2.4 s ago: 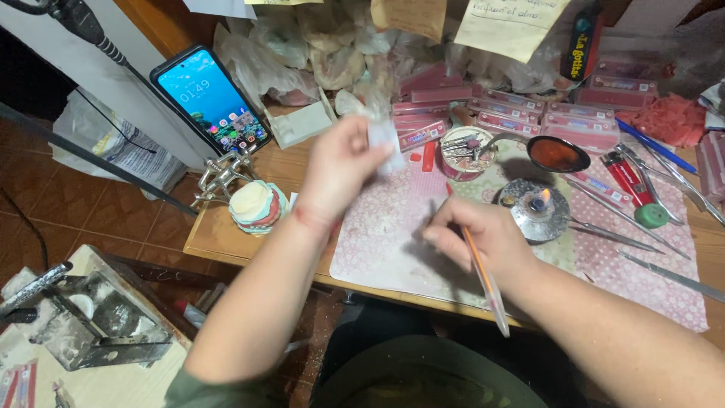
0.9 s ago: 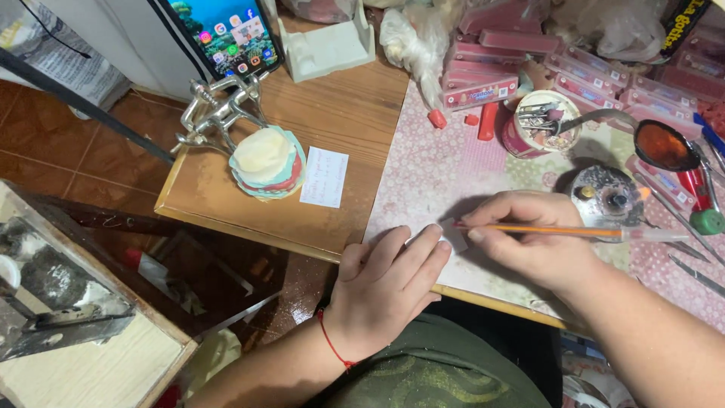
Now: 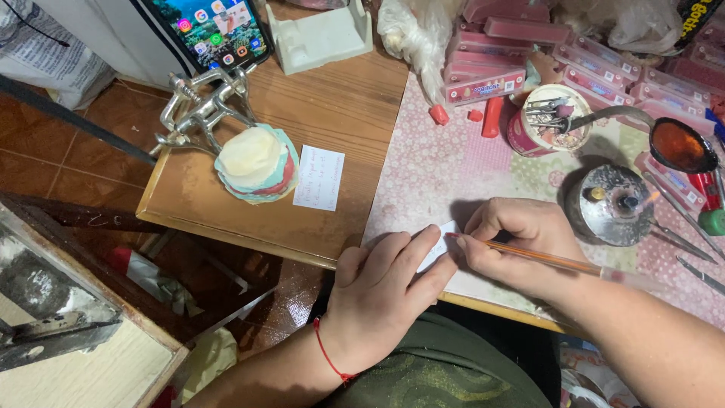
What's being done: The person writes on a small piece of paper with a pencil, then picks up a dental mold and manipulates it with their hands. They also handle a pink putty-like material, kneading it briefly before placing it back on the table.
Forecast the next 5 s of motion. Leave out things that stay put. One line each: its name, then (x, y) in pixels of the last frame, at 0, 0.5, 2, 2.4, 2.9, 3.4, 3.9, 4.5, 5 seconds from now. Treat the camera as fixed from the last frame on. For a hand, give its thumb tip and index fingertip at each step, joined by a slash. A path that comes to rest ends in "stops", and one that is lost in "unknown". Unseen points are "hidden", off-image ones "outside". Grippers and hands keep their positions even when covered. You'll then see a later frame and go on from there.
orange pen: (555, 261) (557, 262) (553, 276) (557, 276) (558, 279) (561, 280) (558, 281) (563, 284) (558, 289)
left hand: (436, 266)/(455, 254) (434, 261)/(454, 252) (433, 268)/(447, 262) (436, 268)/(452, 257) (438, 267)/(452, 258) (434, 268)/(448, 260) (437, 268)/(450, 258) (431, 270)/(446, 261) (431, 273)/(442, 266)
right hand: (454, 244)/(481, 254) (461, 238)/(483, 252) (456, 252)/(479, 264) (458, 249)/(484, 259) (458, 246)/(488, 261) (459, 252)/(487, 267) (458, 249)/(487, 265) (464, 245)/(494, 264) (456, 261)/(485, 274)

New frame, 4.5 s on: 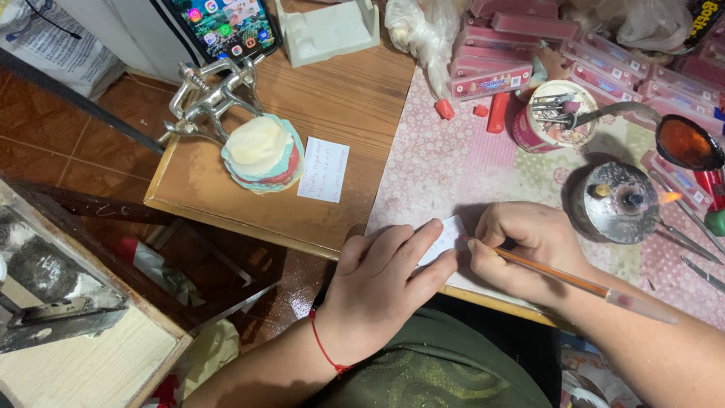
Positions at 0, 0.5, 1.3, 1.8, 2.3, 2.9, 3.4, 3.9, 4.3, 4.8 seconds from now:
orange pen: (566, 279) (560, 284) (565, 286) (566, 283) (561, 289) (565, 290) (571, 287) (576, 286) (609, 304) outside
small white paper slip: (444, 238) (444, 239) (446, 238) (446, 238) (445, 239) (445, 239) (446, 238) (445, 239) (450, 245) (454, 304)
left hand: (435, 263)/(450, 254) (435, 266)/(445, 258) (436, 268)/(447, 259) (435, 276)/(448, 260) (433, 269)/(448, 258) (432, 271)/(446, 260) (434, 272)/(445, 259) (435, 276)/(447, 260) (432, 283)/(444, 272) (441, 303)/(436, 298)
right hand: (468, 239)/(498, 259) (460, 255)/(489, 268) (467, 250)/(495, 267) (466, 246)/(496, 263) (459, 255)/(491, 272) (465, 251)/(494, 269) (470, 249)/(499, 265) (472, 247)/(503, 265) (512, 247)/(533, 246) (684, 247)/outside

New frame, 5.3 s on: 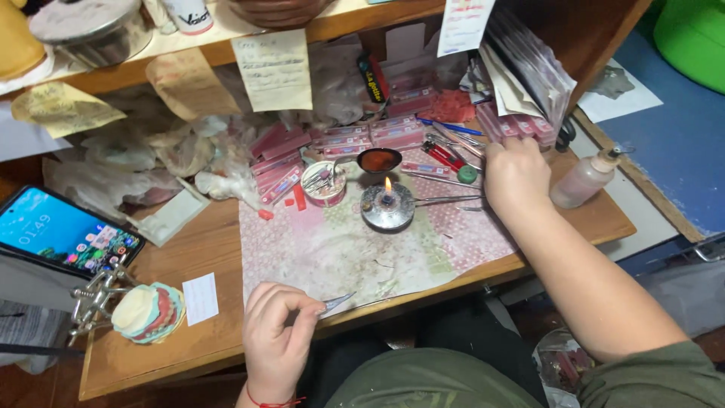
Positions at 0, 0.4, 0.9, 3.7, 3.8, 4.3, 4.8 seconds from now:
small white paper slip: (335, 303) (411, 320) (464, 180) hidden hidden hidden hidden
white handwritten note card: (201, 298) (201, 298) (201, 298) (201, 298) (201, 298) (197, 303) (174, 280)
dental mold on metal articulator: (136, 309) (136, 309) (136, 309) (135, 308) (138, 306) (93, 332) (156, 291)
left hand: (317, 302)/(316, 311) (406, 322)/(389, 329) (329, 306)/(324, 324) (177, 323)/(99, 308) (175, 321)/(109, 301) (145, 344)/(49, 329) (193, 312)/(133, 283)
right hand: (497, 163)/(497, 160) (414, 327)/(440, 315) (481, 173)/(481, 177) (469, 237)/(459, 235) (453, 254)/(443, 248) (236, 376)/(215, 314) (222, 285)/(207, 236)

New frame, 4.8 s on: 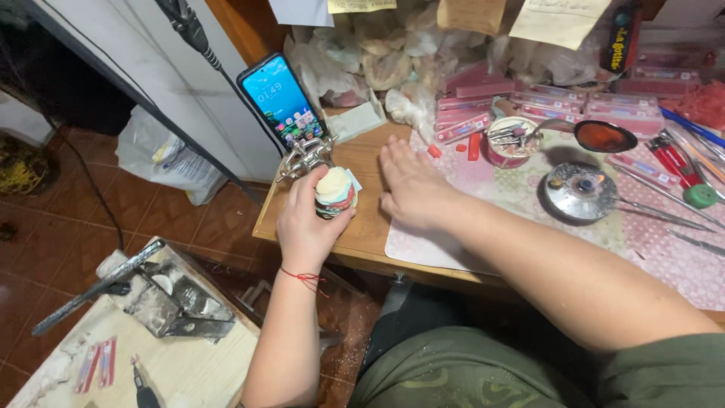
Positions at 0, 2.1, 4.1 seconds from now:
left hand: (353, 215)/(324, 170) (409, 229)/(413, 217) (369, 224)/(365, 227)
right hand: (381, 204)/(383, 155) outside outside

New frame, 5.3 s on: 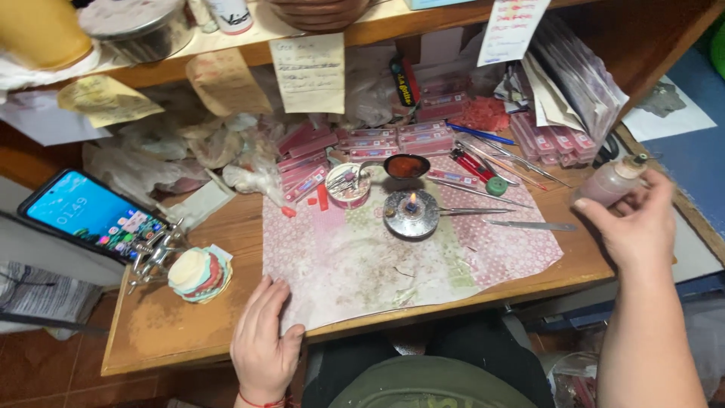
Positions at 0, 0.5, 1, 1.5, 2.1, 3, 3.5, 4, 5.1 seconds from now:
metal ladle with red wax: (406, 167) (406, 167) (406, 167) (400, 164) (401, 156) (405, 149) stops
left hand: (299, 332)/(285, 288) (296, 332)/(285, 289) (295, 298)/(270, 262) (360, 211)/(348, 138) (362, 202)/(345, 139) (362, 205)/(353, 183) (403, 292)/(421, 246) (402, 289)/(421, 234) (286, 291)/(280, 252)
right hand: (578, 202)/(638, 171) (625, 232)/(622, 225) (519, 230)/(506, 241) (517, 223)/(503, 239) (510, 223)/(502, 238) (474, 212)/(474, 204) (486, 205)/(488, 202) (484, 225)/(485, 220) (315, 333)/(303, 280)

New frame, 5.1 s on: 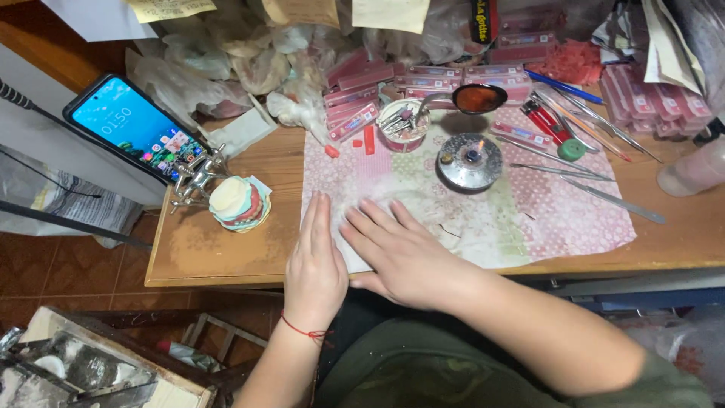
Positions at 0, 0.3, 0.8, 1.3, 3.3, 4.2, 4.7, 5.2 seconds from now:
dental mold on metal articulator: (229, 197) (229, 197) (229, 197) (229, 197) (227, 193) (330, 193) (306, 180) (305, 187)
pink wax denture plate: hidden hidden hidden hidden hidden (341, 203) (405, 212) (406, 216)
left hand: (327, 238)/(325, 197) (322, 240)/(318, 197) (322, 240)/(317, 197) (327, 245)/(322, 209) (264, 219)/(215, 170) (361, 231)/(315, 159) (340, 211)/(276, 144) (306, 264)/(287, 228)
right hand: (353, 284)/(344, 229) (351, 237)/(380, 176) (467, 274)/(516, 215) (696, 371)/(708, 369) (564, 301)/(567, 277) (333, 226)/(355, 153) (401, 237)/(420, 175) (405, 241)/(417, 186)

